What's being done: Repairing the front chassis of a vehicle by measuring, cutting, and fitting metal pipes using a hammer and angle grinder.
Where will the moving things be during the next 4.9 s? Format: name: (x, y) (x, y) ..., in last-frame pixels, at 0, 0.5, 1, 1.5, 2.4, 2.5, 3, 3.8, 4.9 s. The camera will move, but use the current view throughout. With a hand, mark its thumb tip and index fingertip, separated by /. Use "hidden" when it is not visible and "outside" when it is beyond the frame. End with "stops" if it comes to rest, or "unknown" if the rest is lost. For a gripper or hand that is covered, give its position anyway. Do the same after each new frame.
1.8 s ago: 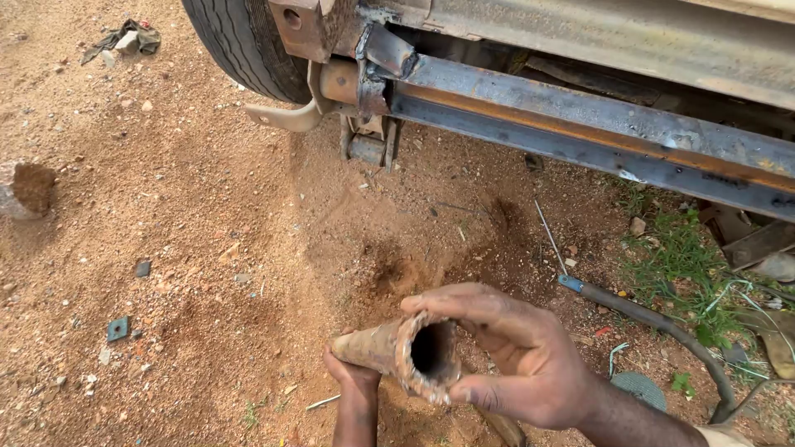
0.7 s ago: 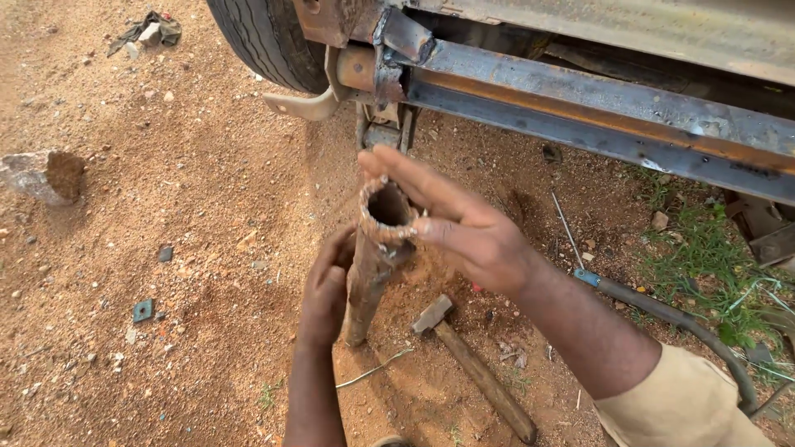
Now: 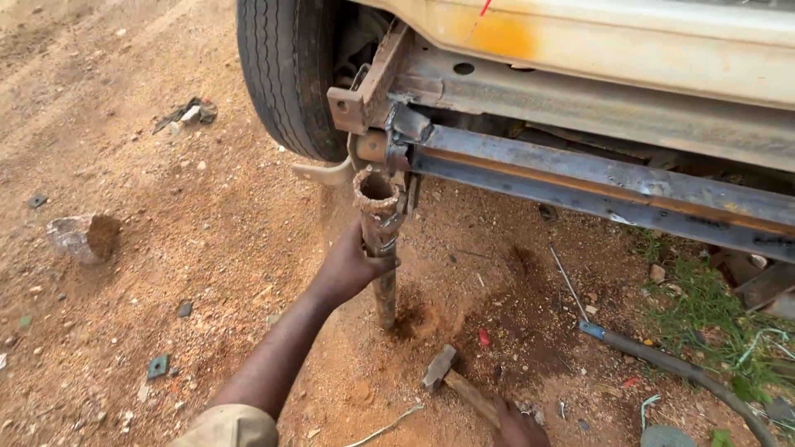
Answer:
rusty metal pipe: (381, 255) (385, 237) (352, 239) (342, 248) (329, 248) (331, 246) (315, 247) (311, 252) (301, 263)
wooden-handled sledgehammer: (478, 401) (545, 277) (482, 305) (590, 304) (432, 294) (429, 286) (409, 293) (400, 282) (435, 300)
left hand: (398, 262)/(383, 224) (397, 252)/(393, 225) (364, 244)/(361, 220) (384, 257)/(382, 231) (361, 250)/(329, 223) (356, 249)/(335, 226) (337, 255)/(328, 245) (332, 253)/(320, 248) (314, 264)/(297, 241)
right hand: (496, 433)/(494, 393) (529, 322)/(528, 290) (459, 308)/(471, 318) (598, 361)/(568, 279) (414, 294)/(421, 293) (416, 282)/(419, 283) (386, 272)/(393, 277) (384, 258)/(387, 266) (415, 291)/(421, 289)

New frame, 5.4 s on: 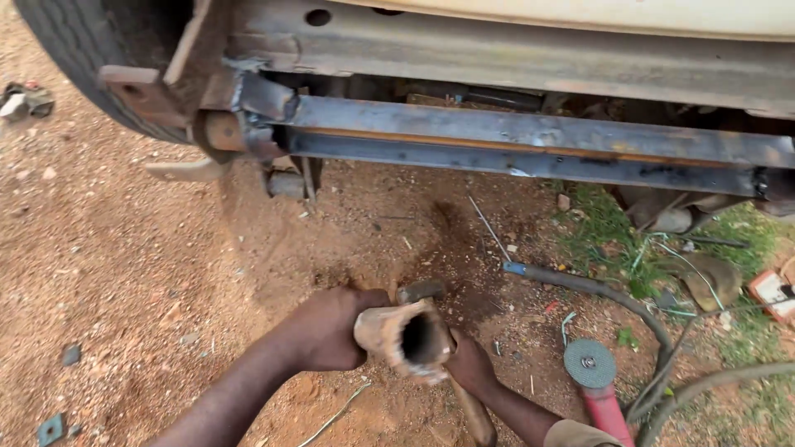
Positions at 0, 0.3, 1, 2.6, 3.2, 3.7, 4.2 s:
rusty metal pipe: (385, 332) (391, 329) (380, 351) stops
wooden-handled sledgehammer: (452, 366) (451, 331) stops
red angle grinder: (601, 400) (601, 400) (601, 409) (585, 364) (568, 379) (561, 382) (554, 377)
left hand: (377, 348)/(386, 321) (396, 342)/(399, 337) (399, 343)/(392, 316) (536, 436)/(550, 410) (462, 421)/(461, 408) unknown
right hand: (437, 356)/(448, 341) (490, 368)/(484, 362) (587, 423)/(611, 413) (588, 363)/(563, 356) (565, 378)/(545, 376) (563, 380)/(543, 381) (563, 376)/(538, 379)

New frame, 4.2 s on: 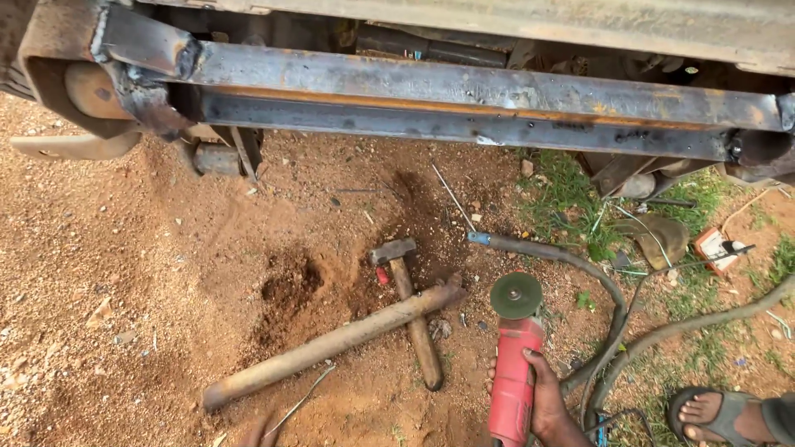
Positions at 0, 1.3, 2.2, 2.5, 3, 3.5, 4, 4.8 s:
rusty metal pipe: (333, 344) (367, 360) (373, 350) stops
red angle grinder: (517, 359) (476, 362) (465, 338) (462, 336) (462, 333) (458, 325) (462, 333) (467, 342)
left hand: outside/(278, 415) (364, 386)/(350, 362) (365, 373)/(351, 366) (356, 375)/(350, 369) (367, 380)/(352, 364) stops
right hand: (525, 354)/(501, 357) (461, 374)/(468, 347) (451, 355)/(460, 330) (448, 351)/(458, 328) (446, 348)/(458, 324) (442, 343)/(453, 318) (448, 350)/(461, 325) (454, 357)/(462, 335)

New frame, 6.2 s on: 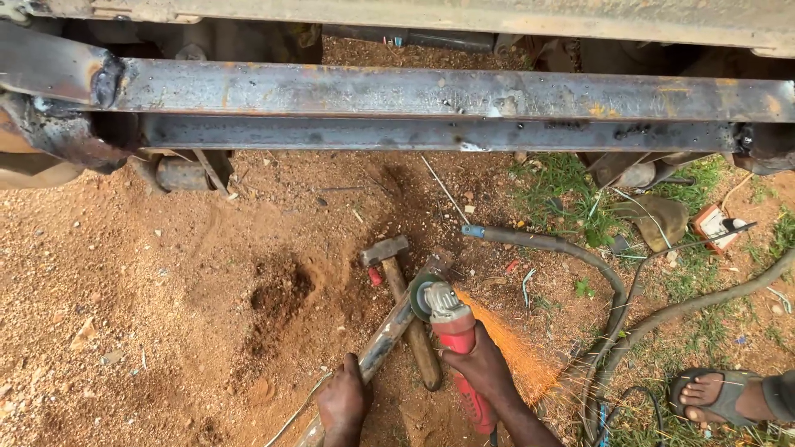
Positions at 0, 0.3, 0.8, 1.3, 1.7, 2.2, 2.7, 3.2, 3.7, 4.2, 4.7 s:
rusty metal pipe: (369, 358) (369, 358) (369, 360) (359, 362) (351, 359) (350, 358) (348, 359) (355, 364) (368, 367) stops
red angle grinder: (458, 343) (464, 346) (458, 342) (506, 364) (507, 370) (507, 374) (504, 379) (499, 378) (476, 352) (477, 333) (478, 333)
left hand: (366, 385)/(350, 372) (360, 379)/(351, 372) (370, 385)/(351, 374) (369, 380)/(363, 358) (368, 369)/(367, 369) (355, 380)/(351, 361) (353, 389)/(349, 364) (362, 394)/(355, 370) stops
right hand: (444, 355)/(460, 329) (450, 356)/(465, 327) (444, 353)/(457, 325) (495, 371)/(502, 359) (495, 376)/(500, 361) (497, 384)/(501, 370) (494, 388)/(497, 375) (491, 388)/(494, 376) (465, 357)/(466, 335) (464, 337)/(463, 320) (464, 337)/(461, 318)

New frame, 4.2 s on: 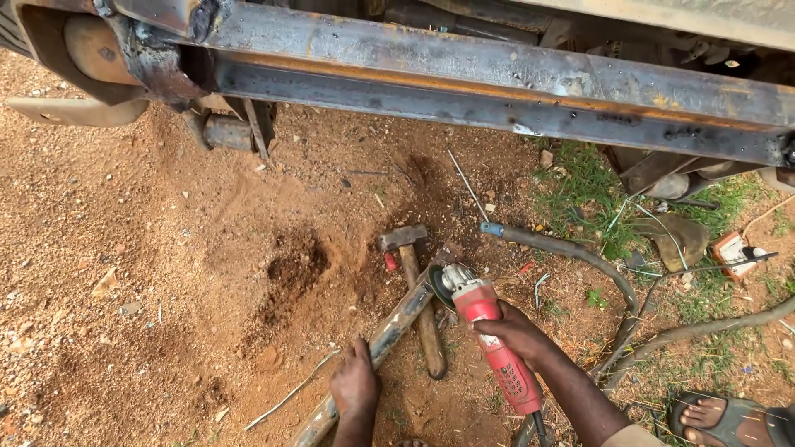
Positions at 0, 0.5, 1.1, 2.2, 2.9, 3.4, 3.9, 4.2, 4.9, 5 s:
rusty metal pipe: (373, 351) (372, 351) (374, 346) (352, 337) (297, 311) (323, 252) (340, 225) (331, 238) (313, 245) (315, 244)
red angle grinder: (488, 325) (489, 326) (509, 350) (520, 373) (517, 371) (523, 373) (517, 344) (540, 351) (477, 314) (473, 312)
left hand: (355, 365)/(358, 349) (356, 368)/(358, 352) (361, 366)/(356, 343) (347, 348)/(350, 327) (299, 302)/(270, 313) (340, 248)/(326, 252) (353, 217)/(332, 228) (342, 234)/(345, 244) (329, 238)/(333, 244) (329, 238)/(329, 246)
right hand: (475, 327)/(475, 312) (476, 327)/(473, 310) (503, 353)/(499, 335) (516, 373)/(512, 365) (515, 376)/(510, 361) (518, 380)/(515, 355) (510, 366)/(500, 322) (536, 373)/(521, 332) (487, 343)/(469, 310) (482, 338)/(463, 304)

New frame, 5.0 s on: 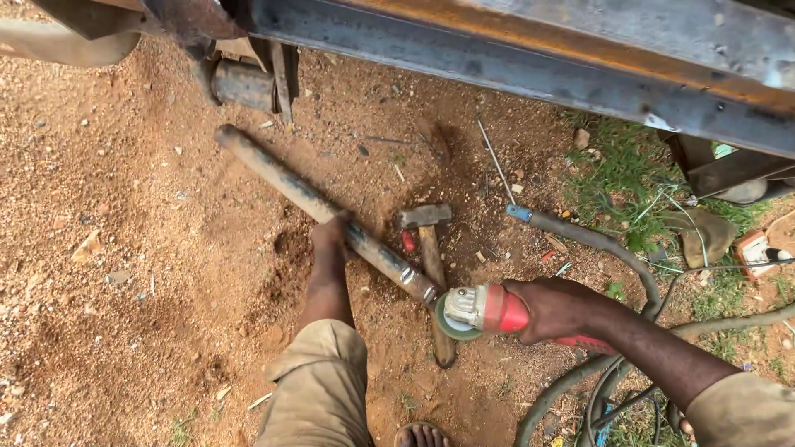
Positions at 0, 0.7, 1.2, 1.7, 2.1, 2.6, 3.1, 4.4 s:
red angle grinder: (515, 313) (501, 307) (515, 288) (510, 302) (508, 298) (508, 296) (509, 293) (562, 311)
right hand: (526, 343)/(503, 302) (518, 342)/(494, 300) (536, 319)/(509, 279) (530, 332)/(504, 301) (527, 325)/(498, 288) (525, 324)/(500, 288) (528, 322)/(496, 284) (557, 336)/(539, 288)

